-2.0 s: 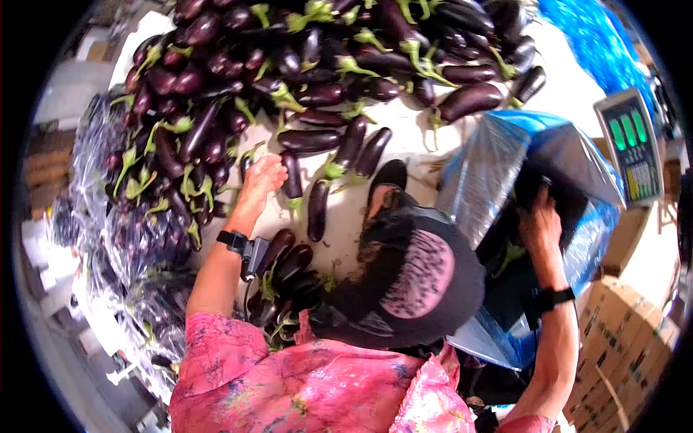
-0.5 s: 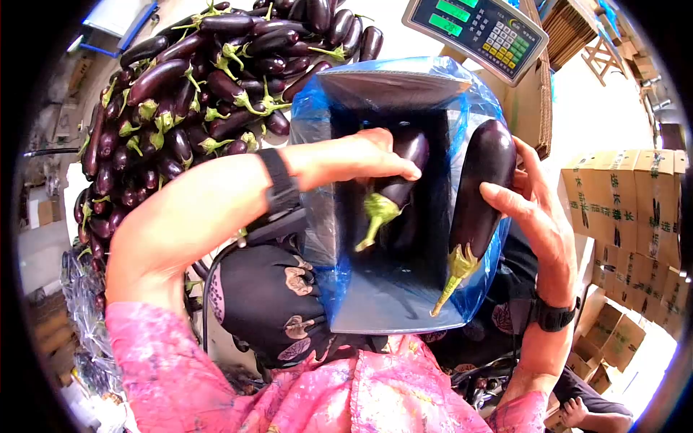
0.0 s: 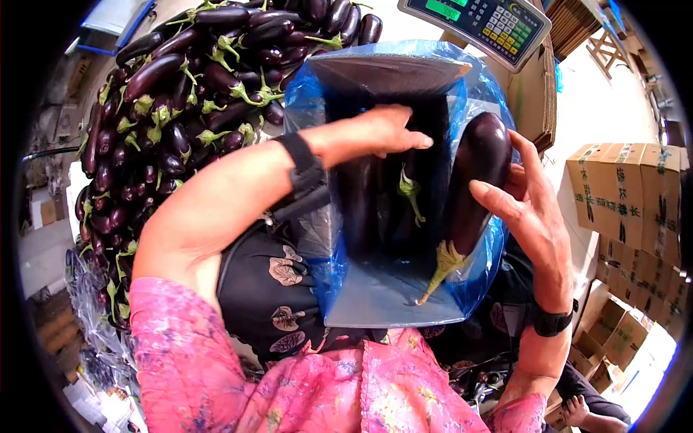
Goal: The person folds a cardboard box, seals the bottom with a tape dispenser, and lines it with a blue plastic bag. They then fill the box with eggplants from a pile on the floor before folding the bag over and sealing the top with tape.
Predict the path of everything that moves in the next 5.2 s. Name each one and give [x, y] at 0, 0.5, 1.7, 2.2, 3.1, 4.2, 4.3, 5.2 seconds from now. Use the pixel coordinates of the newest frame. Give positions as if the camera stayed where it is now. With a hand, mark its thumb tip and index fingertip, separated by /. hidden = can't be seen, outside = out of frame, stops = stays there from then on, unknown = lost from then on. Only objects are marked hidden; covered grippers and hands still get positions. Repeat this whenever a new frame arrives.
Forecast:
large eggplant: [474, 186] [387, 156] [382, 191] [388, 202] [404, 202] hidden hidden hidden
long eggplant: hidden hidden hidden hidden hidden [223, 210] [217, 212] [326, 148]
left hand: [429, 144]/[407, 122] [402, 162]/[402, 123] [388, 214]/[400, 209] [399, 222]/[410, 216] [392, 221]/[390, 215] [225, 224]/[213, 205] [220, 228]/[209, 210] [266, 127]/[295, 105]
right hand: [474, 185]/[498, 134] [412, 167]/[413, 135] [431, 190]/[423, 179] [433, 200]/[429, 180] [427, 187]/[430, 182] [353, 238]/[350, 213] [355, 232]/[352, 209] [304, 130]/[338, 108]

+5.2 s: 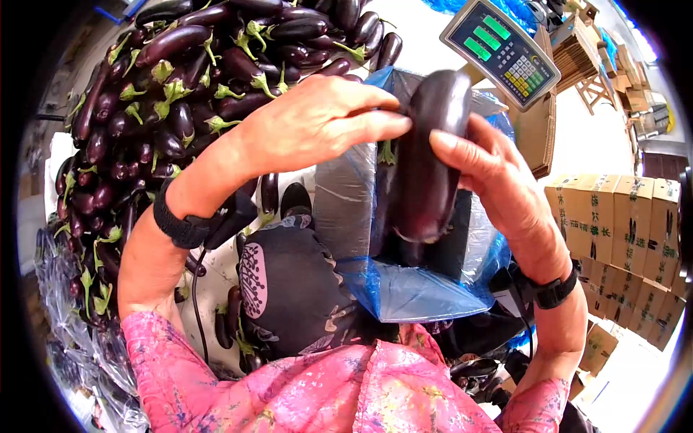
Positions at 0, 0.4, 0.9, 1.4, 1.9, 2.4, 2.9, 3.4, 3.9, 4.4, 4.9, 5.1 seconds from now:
long eggplant: [431, 154] [396, 151] [401, 150] [397, 161] stops
slender eggplant: [247, 259] [247, 259] [234, 252] [210, 148] [452, 183] [447, 179] [443, 175] stops
long-stemmed eggplant: [216, 179] [216, 179] [216, 179] [216, 179] [216, 179] [216, 179] [216, 179] [209, 158] [277, 140] [499, 183] [430, 172] [432, 162]
plump eggplant with curved stem: [232, 190] [232, 190] [232, 190] [232, 190] [232, 190] [232, 190] [243, 195] [243, 214] stops
left hand: [393, 121]/[393, 109] [224, 213]/[222, 207] [230, 246]/[231, 239] [228, 177]/[210, 119] [346, 125]/[359, 94] [234, 215]/[224, 204] [257, 208]/[236, 199] [239, 182]/[232, 167] [263, 203]/[294, 156] [474, 197]/[499, 154] [471, 180]/[434, 168] [463, 173]/[425, 142]
right hand: [444, 137]/[431, 122] [379, 153]/[391, 140] [380, 168]/[397, 156] [413, 152]/[418, 149] [456, 154]/[444, 150] [412, 164]/[429, 139] [412, 162]/[423, 143] [446, 174]/[448, 162] [485, 175]/[488, 161] [527, 179]/[492, 165] [528, 181]/[502, 165] [523, 188]/[504, 172]

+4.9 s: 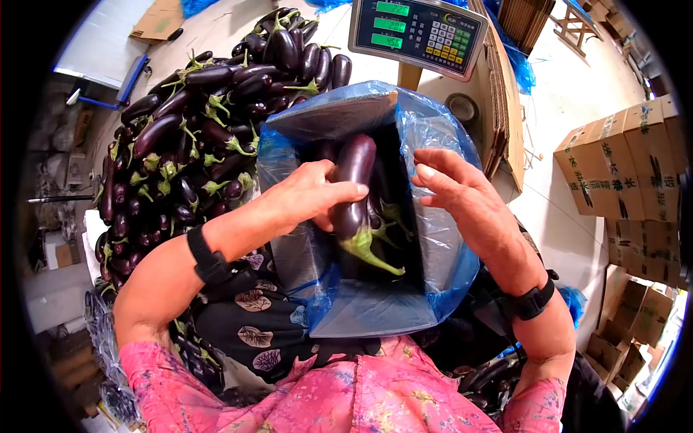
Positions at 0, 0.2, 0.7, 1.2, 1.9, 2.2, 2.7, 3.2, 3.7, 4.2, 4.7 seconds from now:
cardboard box: [363, 211] [363, 211] [363, 211] [365, 207] [364, 191] [349, 197] [358, 197] stops
blue plastic bag: [366, 211] [366, 211] [366, 211] [366, 207] [366, 191] [350, 195] [359, 194] stops
long-stemmed eggplant: [352, 189] [374, 174] [363, 193] [362, 186] stops
plump eggplant with curved stem: [255, 256] [255, 256] [255, 256] [255, 256] [255, 256] [255, 256] [255, 256] [223, 257] [205, 252] [206, 245] [286, 262]
left hand: [368, 190]/[348, 186] [389, 179]/[357, 159] [363, 188]/[361, 165] [236, 162]/[238, 159] [265, 159]/[276, 152] [210, 217]/[218, 214] [251, 289]/[234, 282] [211, 268]/[220, 256] [193, 275]/[197, 251] [208, 274]/[187, 242] [254, 281]/[277, 234]
right hand: [424, 169]/[412, 158] [425, 178]/[418, 164] [410, 209]/[412, 182] [374, 349]/[349, 298] [354, 314]/[347, 301] [345, 310]/[325, 296] [286, 328]/[283, 287] [306, 265]/[302, 248] [335, 268]/[332, 252] [341, 261]/[338, 245] [382, 225]/[379, 207]

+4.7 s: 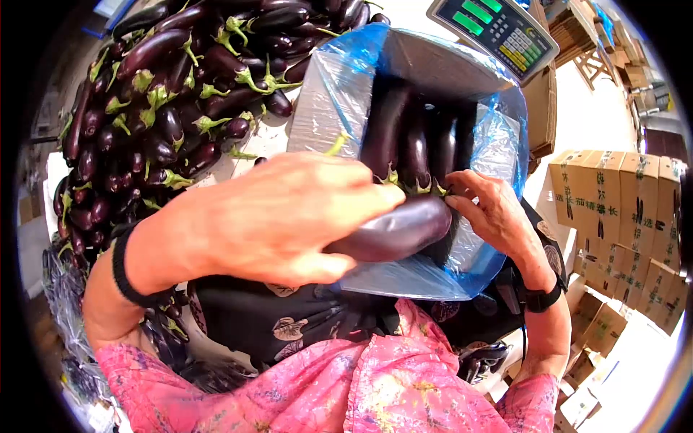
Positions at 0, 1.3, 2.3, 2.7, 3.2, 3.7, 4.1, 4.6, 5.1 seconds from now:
blue plastic bag: [417, 168] [417, 168] [417, 168] [417, 168] [417, 168] [413, 159] [412, 156] [415, 153] [409, 159]
left hand: [333, 253]/[390, 192] [375, 197]/[379, 187] [317, 131]/[329, 110] [271, 165]/[277, 152] [291, 80]/[303, 67] [356, 54]/[357, 28] [354, 31]/[352, 27] [352, 46]/[352, 11] [365, 55]/[362, 22]
right hand: [456, 200]/[452, 181] [426, 236]/[419, 225] [431, 250]/[419, 215] [423, 249]/[414, 213] [465, 191]/[462, 159] [513, 116]/[534, 83] [521, 72]/[518, 72] [515, 110]/[536, 82] [499, 107]/[529, 78]

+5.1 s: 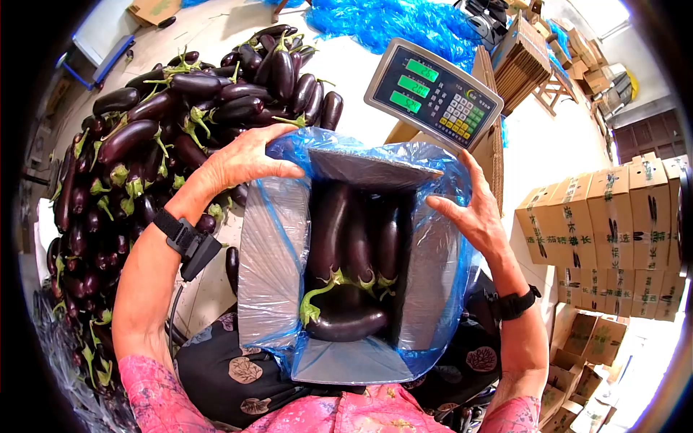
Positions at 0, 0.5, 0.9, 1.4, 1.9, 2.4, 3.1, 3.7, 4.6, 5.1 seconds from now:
blue plastic bag: [355, 254] [355, 254] [355, 249] [343, 273] [335, 272] [357, 291] [366, 294] [368, 284] [355, 262] [354, 266]
left hand: [295, 175]/[296, 130] [293, 172]/[299, 158] [281, 147]/[276, 143] [266, 296]/[276, 278] [257, 265]/[245, 257] [272, 391]/[302, 349] [346, 356]/[340, 342] [366, 272]/[373, 267] [345, 254]/[350, 243] [351, 245]/[353, 237]
right hand: [430, 201]/[467, 154] [433, 186]/[454, 151] [448, 189]/[454, 194] [407, 325]/[399, 314] [427, 347]/[433, 341] [435, 369]/[433, 327] [430, 336]/[421, 325] [398, 363]/[403, 345] [321, 345]/[309, 324] [295, 362]/[291, 361]

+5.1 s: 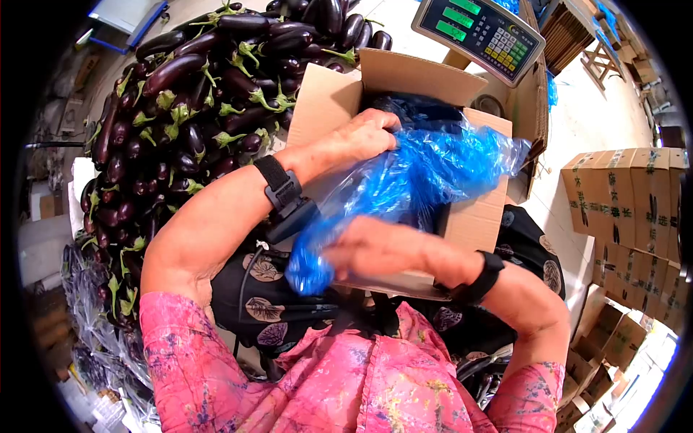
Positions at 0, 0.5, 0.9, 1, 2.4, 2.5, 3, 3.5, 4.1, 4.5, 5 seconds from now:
blue plastic bag: [398, 182] [404, 176] [395, 191] [394, 191] [402, 178] [396, 177] [399, 159] [395, 169] [395, 179] [393, 195] [396, 188]
left hand: [397, 145]/[399, 141] [357, 228]/[360, 226] [406, 159]/[443, 152] [401, 161]/[436, 158] [408, 227]/[414, 223] [419, 228]/[426, 225] [414, 233]/[424, 230] [416, 198]/[425, 196] [414, 73]/[435, 42] [385, 155]/[397, 125] [379, 210]/[395, 131]
right hand: [325, 252]/[321, 256] [437, 198]/[438, 169] [419, 197]/[410, 187] [422, 196]/[413, 185] [415, 147]/[405, 140] [400, 143]/[389, 136] [390, 185]/[382, 175] [393, 227]/[391, 210] [406, 219]/[398, 210] [403, 227]/[393, 211] [401, 265]/[407, 239]

